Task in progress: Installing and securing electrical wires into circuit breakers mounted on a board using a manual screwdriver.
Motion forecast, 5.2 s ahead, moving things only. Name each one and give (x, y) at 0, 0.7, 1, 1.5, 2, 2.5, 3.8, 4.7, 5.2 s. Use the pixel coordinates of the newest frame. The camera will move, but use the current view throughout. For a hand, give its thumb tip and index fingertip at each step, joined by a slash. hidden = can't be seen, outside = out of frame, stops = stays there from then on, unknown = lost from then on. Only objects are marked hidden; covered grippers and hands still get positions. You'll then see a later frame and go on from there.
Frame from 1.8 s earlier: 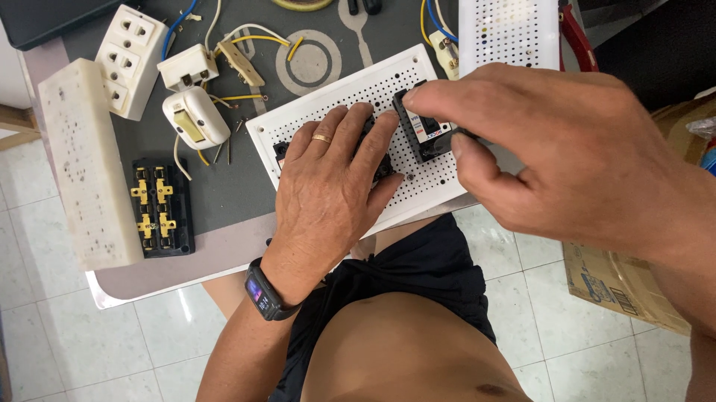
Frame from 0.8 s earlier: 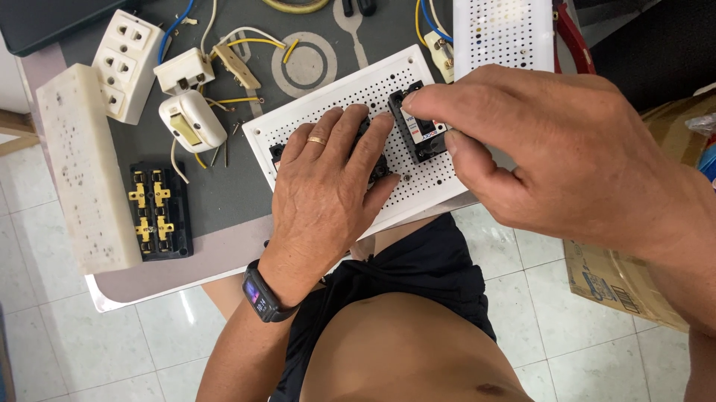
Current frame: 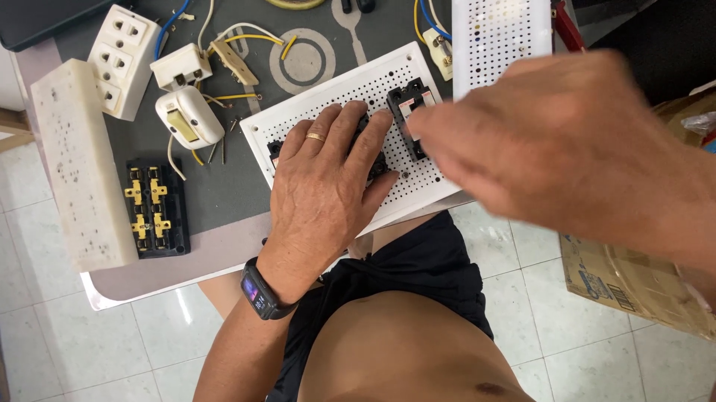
left hand: (393, 170)/(385, 113) (392, 171)/(381, 114) (393, 169)/(382, 113) (394, 168)/(380, 114) (392, 170)/(378, 120) (394, 170)/(382, 114) (355, 196)/(302, 138) stops
right hand: (432, 121)/(432, 125) (417, 145)/(401, 113) (435, 149)/(393, 125) (416, 154)/(378, 138) (426, 134)/(377, 127) (433, 133)/(392, 121) (432, 118)/(408, 109) (436, 138)/(390, 131) (422, 136)/(393, 119)

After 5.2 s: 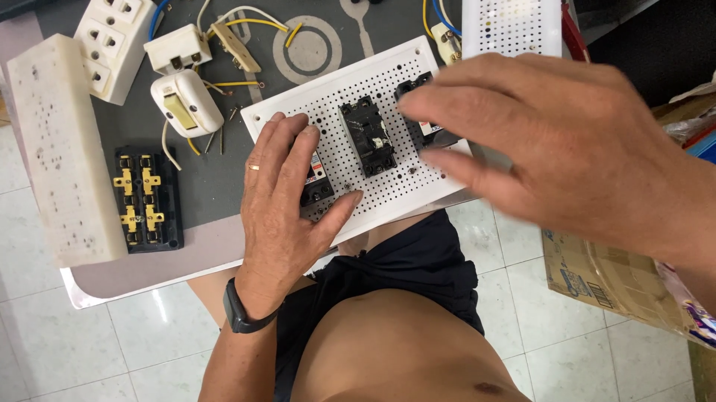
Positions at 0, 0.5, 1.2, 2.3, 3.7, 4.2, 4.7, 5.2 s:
black screwdriver with blue cap: (452, 137) (457, 138) (475, 127) (455, 130) (468, 138) (502, 122) (532, 104) (511, 119)
right hand: (441, 130)/(415, 111) (464, 133)/(413, 105) (470, 116)/(431, 87) (467, 119)/(430, 94) (484, 132)/(436, 111) (456, 123)/(468, 109) (472, 119)/(470, 121) (461, 128)/(466, 126)

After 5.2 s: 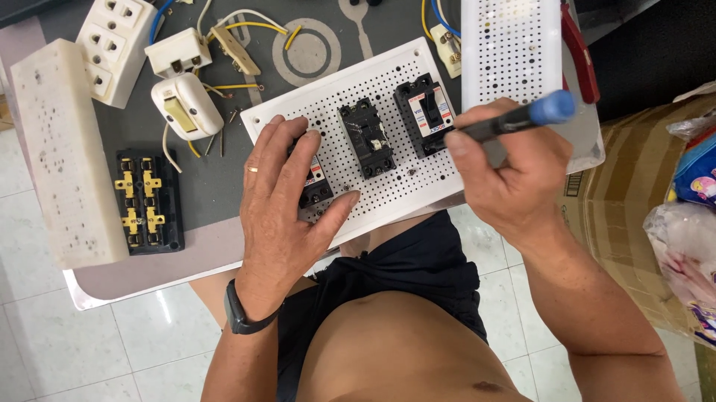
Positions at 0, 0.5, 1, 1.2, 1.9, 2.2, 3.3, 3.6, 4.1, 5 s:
black screwdriver with blue cap: (506, 123) (503, 123) (516, 138) (534, 126) (498, 155) (520, 129) (494, 130) (513, 132) (493, 133) (465, 142)
right hand: (456, 132)/(461, 130) (453, 132)/(458, 133) (464, 135)/(470, 138) (476, 131)/(475, 132) (450, 147)/(456, 151) (462, 134)/(464, 135) (460, 143)/(446, 146) (450, 108)/(472, 98) (456, 118)/(469, 106) (444, 133)/(438, 109)

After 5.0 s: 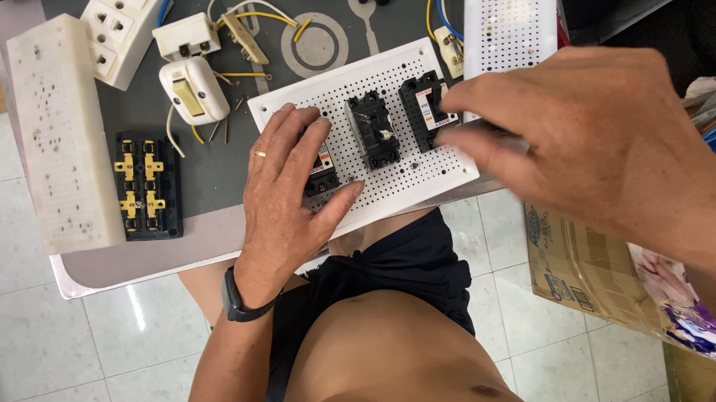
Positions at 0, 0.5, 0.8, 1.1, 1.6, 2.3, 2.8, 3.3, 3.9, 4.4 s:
right hand: (455, 122)/(452, 98) (458, 128)/(435, 96) (464, 132)/(438, 103) (475, 114)/(437, 93) (486, 124)/(429, 90) (486, 120)/(434, 88) (487, 120)/(438, 91) (470, 120)/(444, 87) (461, 124)/(436, 87) (473, 111)/(433, 80)

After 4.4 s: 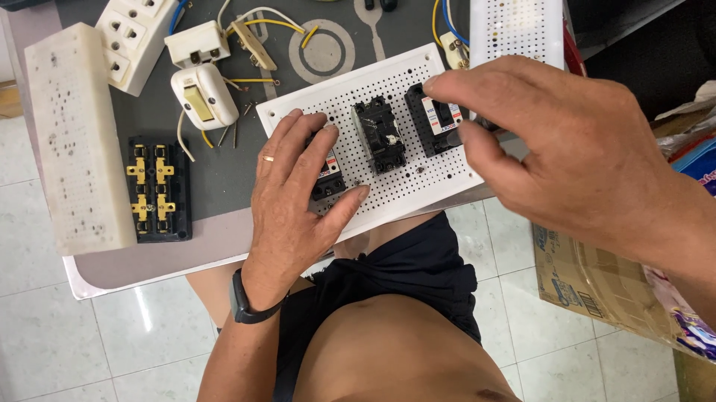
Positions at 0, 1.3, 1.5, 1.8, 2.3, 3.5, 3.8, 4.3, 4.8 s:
black screwdriver with blue cap: (483, 125) (478, 127) (483, 124) (480, 127) (497, 144) (483, 121) (479, 116) (475, 131) (482, 127)
right hand: (478, 117)/(438, 87) (479, 131)/(440, 92) (476, 123)/(454, 95) (464, 130)/(454, 95) (458, 113)/(466, 119) (476, 140)/(435, 122) (471, 116)/(435, 79) (469, 120)/(445, 88) (446, 122)/(460, 109)

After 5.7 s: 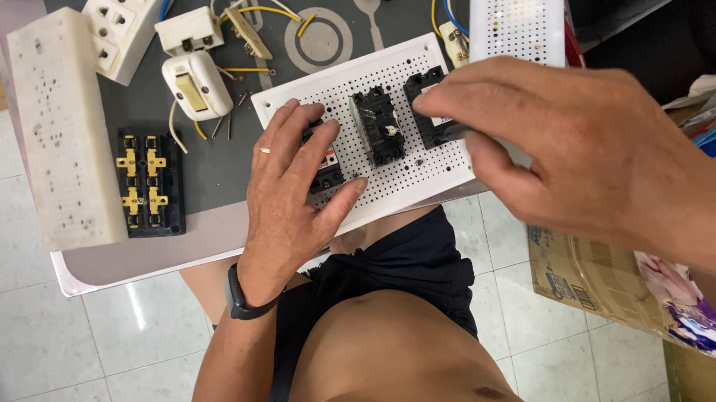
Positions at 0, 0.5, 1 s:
black screwdriver with blue cap: (461, 130) (474, 124) (488, 113)
right hand: (470, 127)/(430, 102) (479, 120)/(428, 86) (481, 102)/(444, 81)

